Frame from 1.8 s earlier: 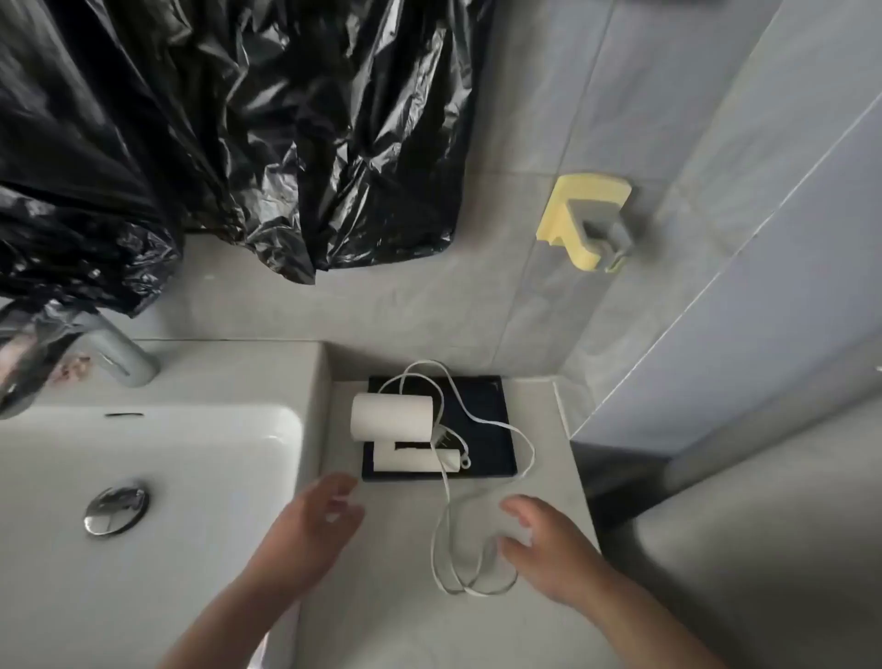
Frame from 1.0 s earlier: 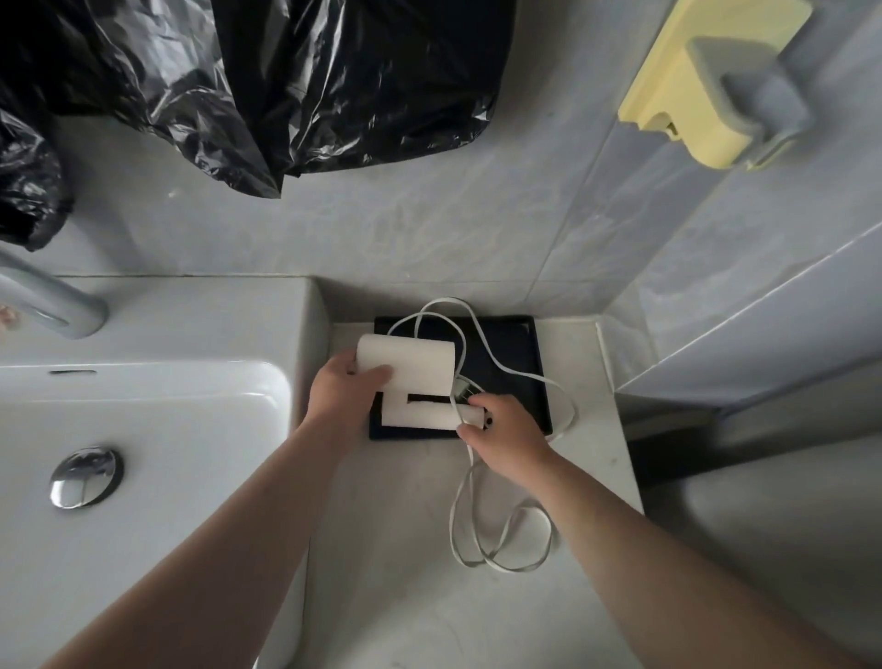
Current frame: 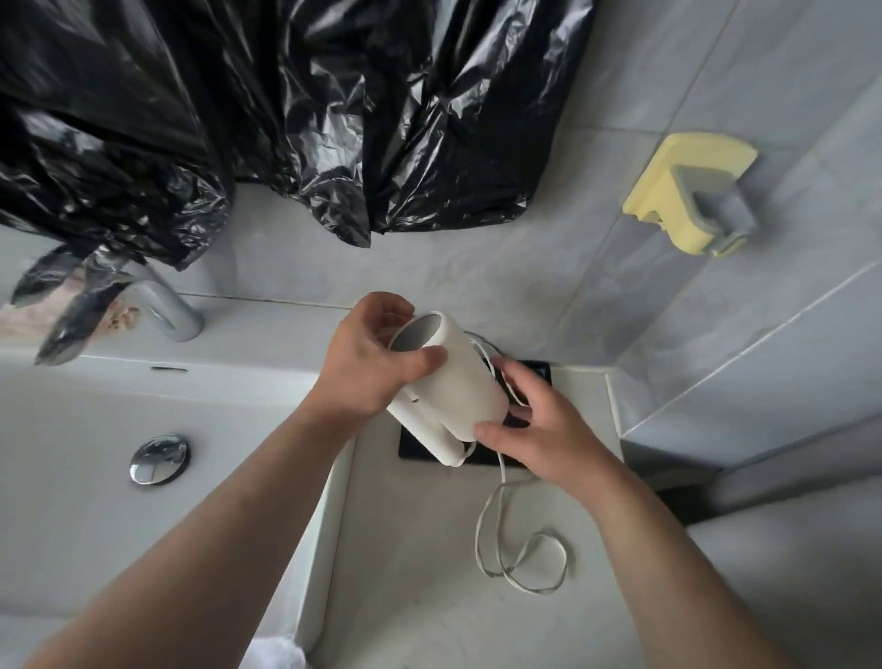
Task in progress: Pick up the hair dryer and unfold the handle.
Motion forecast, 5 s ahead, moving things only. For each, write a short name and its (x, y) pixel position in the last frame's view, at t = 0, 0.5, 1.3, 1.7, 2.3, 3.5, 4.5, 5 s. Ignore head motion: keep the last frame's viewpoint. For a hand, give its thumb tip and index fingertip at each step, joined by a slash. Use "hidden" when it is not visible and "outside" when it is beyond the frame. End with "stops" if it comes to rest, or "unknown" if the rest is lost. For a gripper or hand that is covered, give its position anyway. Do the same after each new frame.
white corded hair dryer: (445, 386) (488, 402) (538, 459) (541, 434) (512, 419) (494, 502) outside outside
left hand: (443, 354)/(416, 314) (396, 349)/(414, 349) (462, 420)/(431, 432) (499, 425)/(460, 414) (494, 452)/(455, 429) (405, 428)/(437, 367) outside/(488, 664) outside
right hand: (472, 427)/(482, 358) (493, 431)/(509, 372) (538, 431)/(551, 373) (569, 329)/(567, 343) (506, 343)/(553, 346) outside/(571, 612) outside outside

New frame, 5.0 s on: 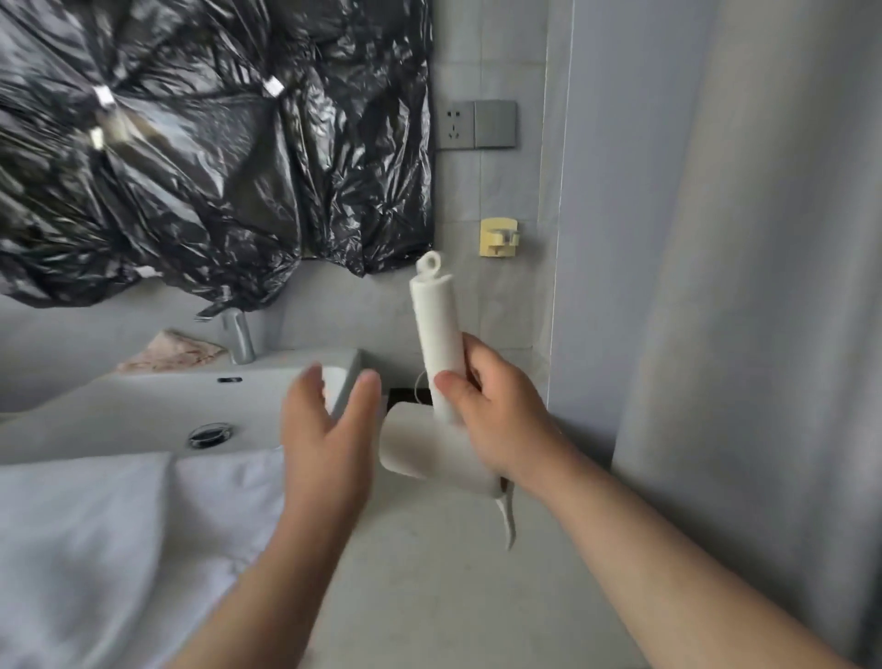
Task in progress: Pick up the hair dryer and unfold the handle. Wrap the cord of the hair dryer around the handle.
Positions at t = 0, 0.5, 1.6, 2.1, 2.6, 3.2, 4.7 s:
white corded hair dryer: (441, 414) (434, 435) (434, 362) (462, 340) (470, 359) (430, 385) (416, 378)
left hand: (376, 370)/(355, 358) (369, 414)/(344, 368) (345, 400)/(298, 382) (390, 373)/(332, 390) (405, 416)/(379, 386) (392, 443)/(371, 443) (438, 477)/(440, 469)
right hand: (438, 369)/(437, 364) (406, 417)/(408, 393) (502, 361)/(502, 357) (475, 351)/(495, 323) (473, 366)/(502, 391) (478, 353)/(512, 348) (457, 379)/(449, 398)

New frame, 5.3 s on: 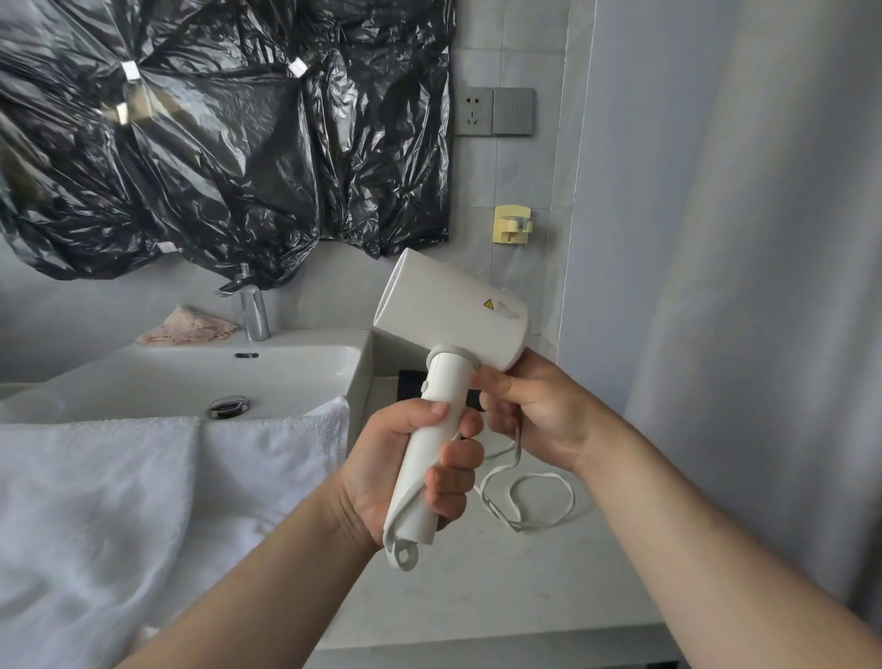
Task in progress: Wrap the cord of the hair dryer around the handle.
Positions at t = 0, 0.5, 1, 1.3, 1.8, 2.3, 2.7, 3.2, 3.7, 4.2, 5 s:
white corded hair dryer: (448, 352) (460, 370) (471, 334) (464, 336) (458, 342) (448, 349) (457, 358) (445, 358) (467, 356) (473, 360) (461, 362)
left hand: (471, 417)/(487, 434) (482, 427)/(529, 453) (479, 409)/(452, 404) (465, 385)/(443, 410) (446, 372)/(467, 411) (428, 366)/(485, 399) (438, 367)/(482, 426) (418, 374)/(471, 417) unknown
right hand: (464, 370)/(454, 360) (478, 391)/(450, 390) (485, 361)/(492, 348) (472, 365)/(481, 341) (477, 357)/(482, 369) (470, 371)/(468, 363) (479, 370)/(506, 384) (480, 359)/(497, 379) (487, 363)/(473, 387) (483, 380)/(479, 391) (467, 389)/(455, 380)

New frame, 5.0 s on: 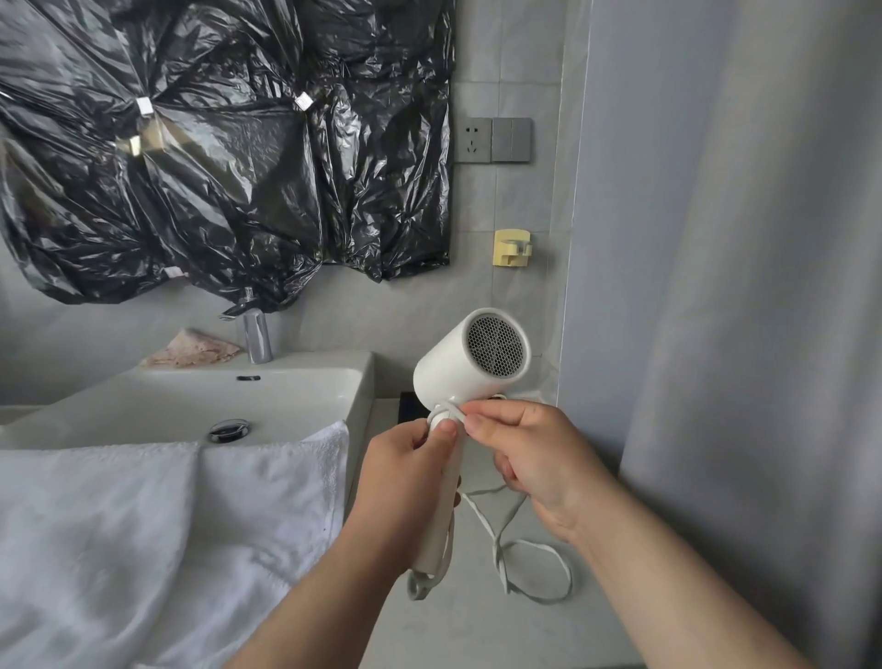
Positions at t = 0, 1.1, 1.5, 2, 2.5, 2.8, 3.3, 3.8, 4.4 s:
white corded hair dryer: (459, 389) (470, 413) (475, 408) (480, 404) (480, 405) (479, 392) (468, 395) (479, 403) (476, 444)
left hand: (448, 421)/(448, 457) (480, 471)/(475, 481) (485, 468)/(497, 464) (493, 475)/(506, 462) (479, 472)/(496, 466) (476, 448)/(468, 485) (497, 492)/(487, 495) (512, 478)/(491, 499) (488, 477)/(448, 356)
right hand: (464, 416)/(452, 407) (486, 427)/(478, 425) (493, 411)/(488, 412) (495, 409)/(497, 419) (500, 423)/(499, 427) (500, 411)/(496, 418) (494, 406)/(482, 438) (500, 402)/(468, 431) (486, 443)/(475, 461)

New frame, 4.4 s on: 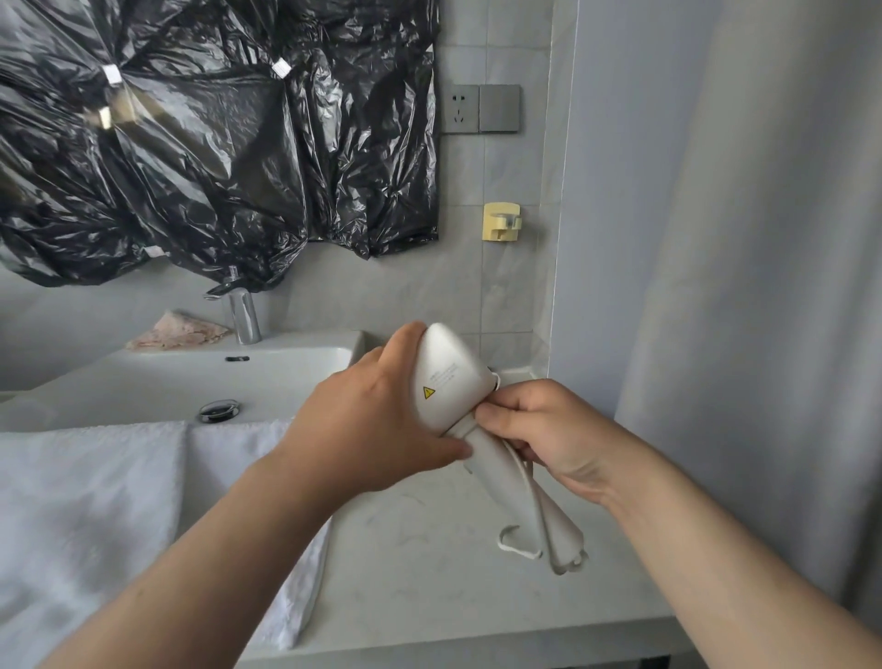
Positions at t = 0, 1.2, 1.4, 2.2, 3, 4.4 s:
white corded hair dryer: (462, 414) (453, 426) (459, 411) (430, 386) (410, 377) (436, 388)
left hand: (473, 446)/(432, 327) (463, 429)/(432, 356) (469, 409)/(429, 351) (430, 364)/(393, 363) (448, 390)/(391, 336) (464, 422)/(390, 328)
right hand: (472, 413)/(460, 431) (485, 396)/(463, 415) (496, 394)/(474, 387) (456, 425)/(441, 439) (450, 398)/(456, 407) (466, 387)/(470, 388)

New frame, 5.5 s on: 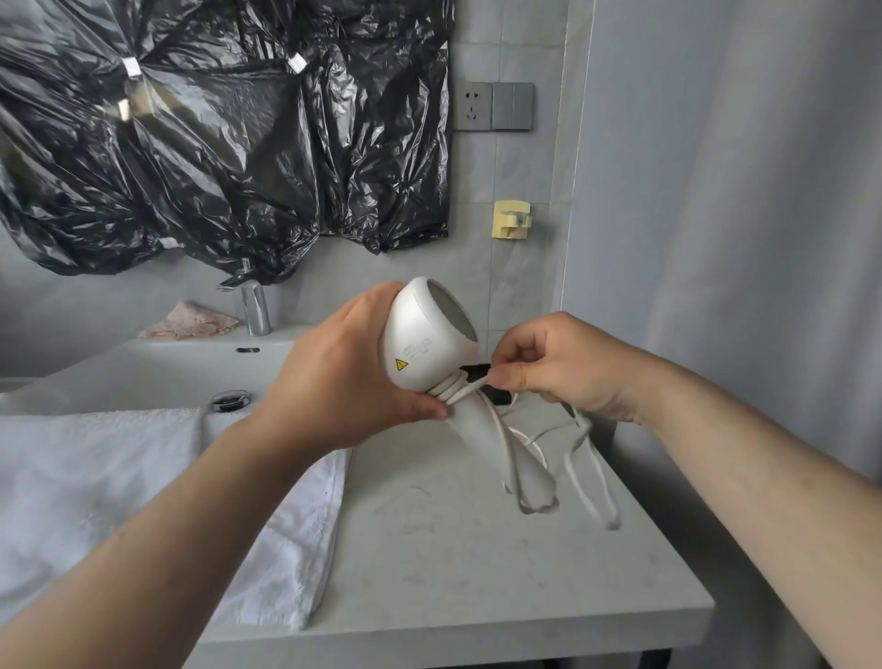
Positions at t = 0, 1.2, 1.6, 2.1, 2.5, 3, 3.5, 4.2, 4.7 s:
white corded hair dryer: (444, 375) (448, 368) (445, 379) (449, 378) (453, 383) (435, 364) (417, 358) (444, 385) (449, 392)
left hand: (452, 420)/(418, 299) (462, 381)/(410, 290) (453, 393)/(422, 306) (458, 394)/(420, 291) (463, 393)/(432, 325) (450, 353)/(398, 332) (448, 376)/(377, 305) (466, 429)/(423, 308) (481, 444)/(410, 314)
right hand: (479, 381)/(489, 383) (471, 362)/(473, 381) (465, 381)/(506, 428) (475, 380)/(526, 432) (474, 374)/(514, 412) (450, 402)/(439, 425) (462, 422)/(474, 434) (468, 414)/(507, 436) (476, 404)/(485, 423)

